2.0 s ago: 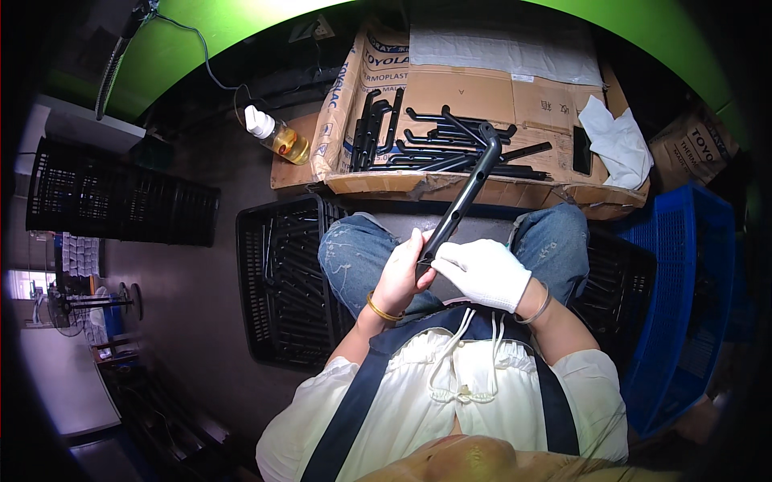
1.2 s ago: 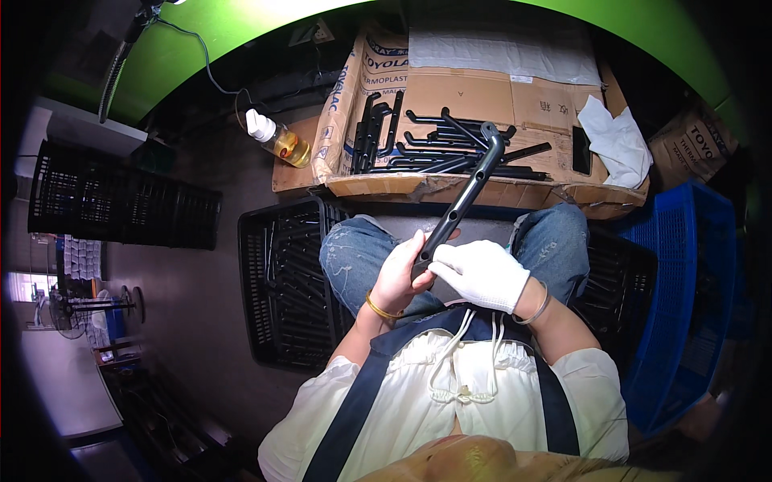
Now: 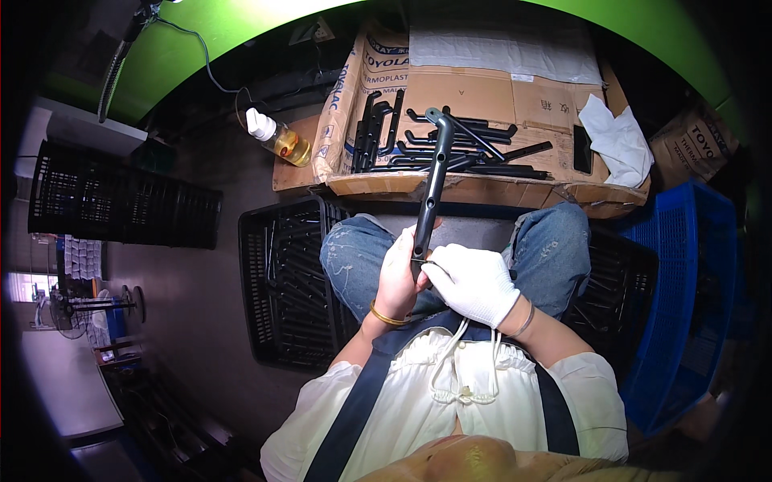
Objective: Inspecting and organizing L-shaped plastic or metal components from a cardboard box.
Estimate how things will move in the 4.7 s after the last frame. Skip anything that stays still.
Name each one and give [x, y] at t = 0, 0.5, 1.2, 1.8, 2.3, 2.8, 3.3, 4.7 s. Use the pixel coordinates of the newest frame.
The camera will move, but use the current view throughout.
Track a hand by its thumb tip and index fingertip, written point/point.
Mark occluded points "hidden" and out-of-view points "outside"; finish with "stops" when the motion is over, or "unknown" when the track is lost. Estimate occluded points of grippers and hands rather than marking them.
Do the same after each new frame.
black L-shaped plastic tube: [432, 192] [429, 192] [434, 190] [462, 213] [414, 283] [430, 255] [433, 256] [430, 241]
small thin deburring blade: [434, 263] [431, 262] [448, 246] [505, 141] [482, 196] [453, 256] [452, 259] hidden
left hand: [406, 230]/[437, 222] [405, 230]/[433, 222] [406, 223]/[438, 213] [422, 238]/[462, 230] [424, 251]/[437, 233] [433, 257]/[443, 242] [435, 258]/[440, 251] [414, 245]/[434, 223]
right hand: [431, 271]/[435, 271] [429, 269]/[433, 274] [419, 261]/[442, 235] [480, 142]/[485, 134] [432, 232]/[429, 220] [451, 259]/[451, 252] [453, 264]/[457, 262] [420, 246]/[417, 233]

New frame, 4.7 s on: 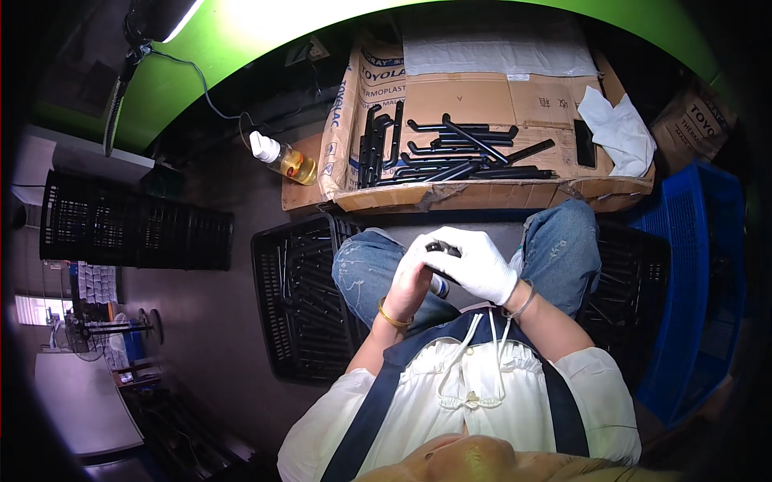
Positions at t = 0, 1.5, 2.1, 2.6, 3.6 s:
black L-shaped plastic tube: [437, 251] [422, 255] [412, 276] [435, 237] [319, 315]
left hand: [421, 255]/[441, 231] [407, 272]/[419, 276] [351, 223]/[377, 240] [423, 238]/[448, 238] [323, 305]/[322, 312]
right hand: [427, 256]/[423, 244] [468, 250]/[463, 247] [438, 293]/[445, 283] [448, 296]/[459, 292] [491, 252]/[492, 258]

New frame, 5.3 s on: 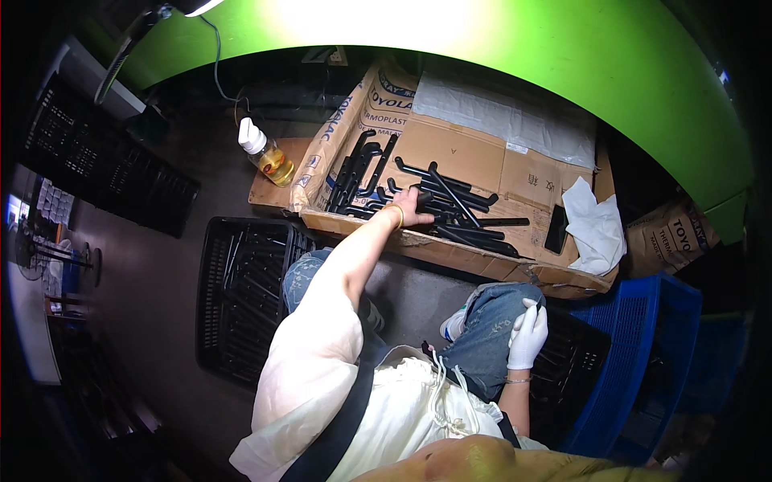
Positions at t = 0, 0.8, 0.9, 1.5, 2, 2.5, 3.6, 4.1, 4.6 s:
black L-shaped plastic tube: [425, 207] [425, 252] [418, 249] [434, 259] [435, 260] [439, 263] [453, 275] [426, 270] [430, 284]
small thin deburring blade: hidden hidden [447, 311] [426, 309] [427, 314] [423, 313] hidden [418, 326] [411, 329]
left hand: [427, 217]/[416, 192] [430, 281]/[435, 264] [430, 273]/[437, 257] [414, 300]/[424, 283] [416, 307]/[422, 283] [415, 311]/[417, 286] [421, 307]/[434, 311] [397, 290]/[430, 291] [401, 296]/[431, 301]
right hand: [533, 306]/[523, 303] [442, 296]/[456, 288] [427, 311]/[443, 297] [425, 322]/[425, 320] [427, 322]/[428, 321] [424, 321]/[423, 326] [436, 286]/[447, 286] [425, 332]/[425, 329] [413, 336]/[422, 335]

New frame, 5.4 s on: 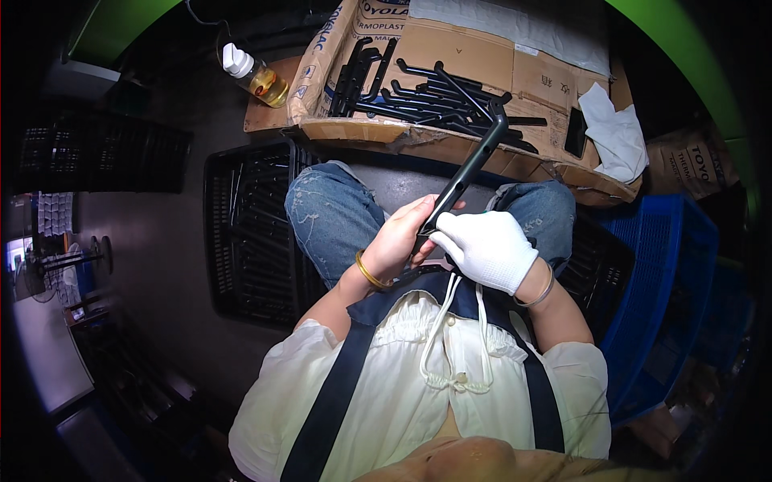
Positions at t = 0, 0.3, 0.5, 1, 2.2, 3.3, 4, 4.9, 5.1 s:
black L-shaped plastic tube: [464, 180] [466, 183] [463, 180] [463, 179] [471, 187] [430, 214] [417, 204] [407, 211] [402, 211]
small thin deburring blade: [434, 230] [435, 232] [435, 228] [434, 228] [511, 158] [448, 215] [471, 195] [425, 224] [422, 226]
left hand: [430, 193]/[460, 204] [431, 194]/[462, 210] [428, 191]/[461, 206] [428, 190]/[461, 205] [448, 227]/[458, 211] [432, 209]/[441, 208] [414, 190]/[425, 191] [415, 223]/[406, 220] [416, 225]/[403, 220]
right hand: [442, 240]/[448, 236] [442, 247]/[449, 239] [438, 245]/[448, 235] [440, 241]/[448, 231] [486, 148]/[494, 150] [453, 225]/[452, 217] [455, 199]/[462, 181] [425, 232]/[429, 233] [424, 235]/[427, 236]

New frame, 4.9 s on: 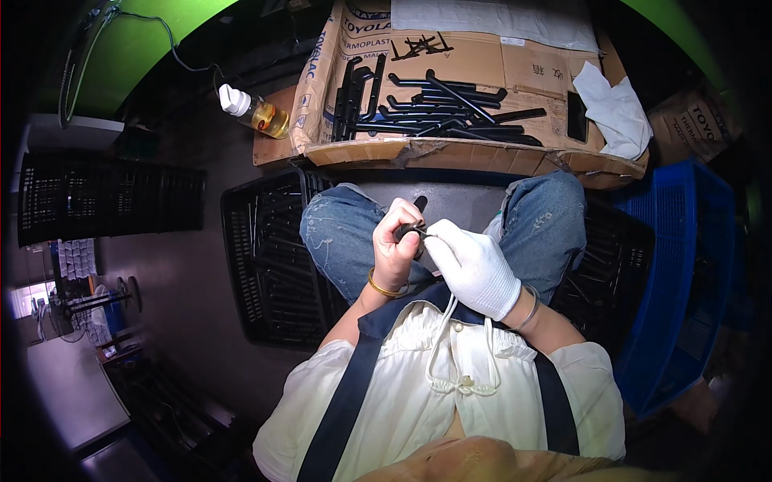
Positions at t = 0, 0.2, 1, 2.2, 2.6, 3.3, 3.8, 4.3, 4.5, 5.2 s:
black L-shaped plastic tube: [413, 225] [407, 226] [433, 248] [401, 228] [478, 186] hidden hidden hidden hidden hidden
black L-shaped plastic tube: hidden hidden hidden hidden hidden hidden [419, 118] [409, 86] [429, 131] [440, 170]
small thin deburring blade: [429, 236] [428, 238] [437, 200] hidden hidden hidden hidden hidden hidden [487, 161]
left hand: [420, 237]/[414, 234] [422, 238]/[411, 235] [385, 202]/[423, 208] [330, 187]/[372, 179] [407, 208]/[422, 192] [291, 267]/[293, 275] [425, 125]/[419, 122] [420, 82]/[414, 63] [426, 112]/[437, 118] [428, 210]/[445, 194]
right hand: [431, 244]/[435, 244] [431, 247]/[435, 247] [414, 209]/[418, 208] [421, 273]/[437, 266] [462, 223]/[468, 232] [494, 201]/[491, 195] [580, 194]/[568, 189] [577, 191]/[565, 187] [523, 178]/[518, 167] [485, 168]/[480, 163]

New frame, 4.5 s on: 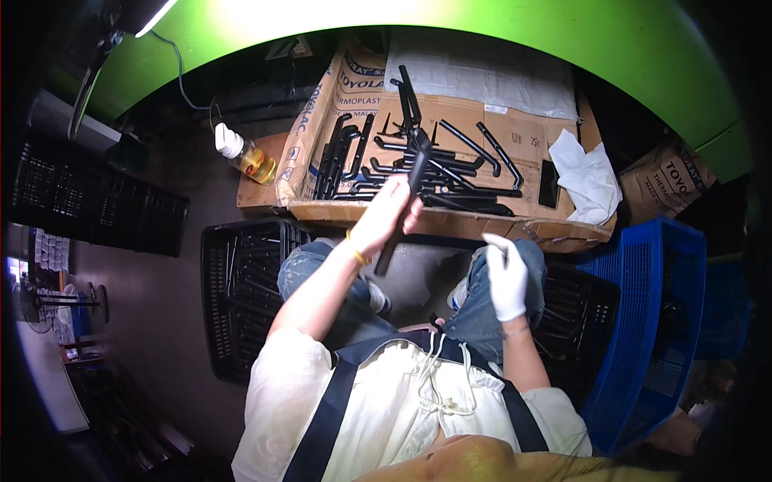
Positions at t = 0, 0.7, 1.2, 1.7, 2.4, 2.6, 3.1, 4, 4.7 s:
black L-shaped plastic tube: [407, 202] [413, 241] [428, 249] [400, 239] [403, 241] [405, 239] [392, 239] [415, 248] [437, 260]
small thin deburring blade: hidden [456, 233] [411, 295] [410, 296] [408, 299] [406, 299] [407, 293] [427, 291] [410, 303]
left hand: [406, 185]/[415, 190] [399, 277]/[416, 262] [387, 269]/[420, 269] [376, 271]/[402, 257] [383, 275]/[399, 256] [386, 277]/[398, 256] [381, 276]/[389, 253] [392, 278]/[413, 265] [391, 277]/[424, 278]
right hand: [490, 249]/[486, 238] [454, 240]/[450, 235] [418, 303]/[423, 303] [422, 301]/[422, 301] [410, 306]/[415, 306] [409, 310]/[414, 310] [406, 305]/[410, 298] [438, 294]/[435, 291] [417, 311]/[422, 309]

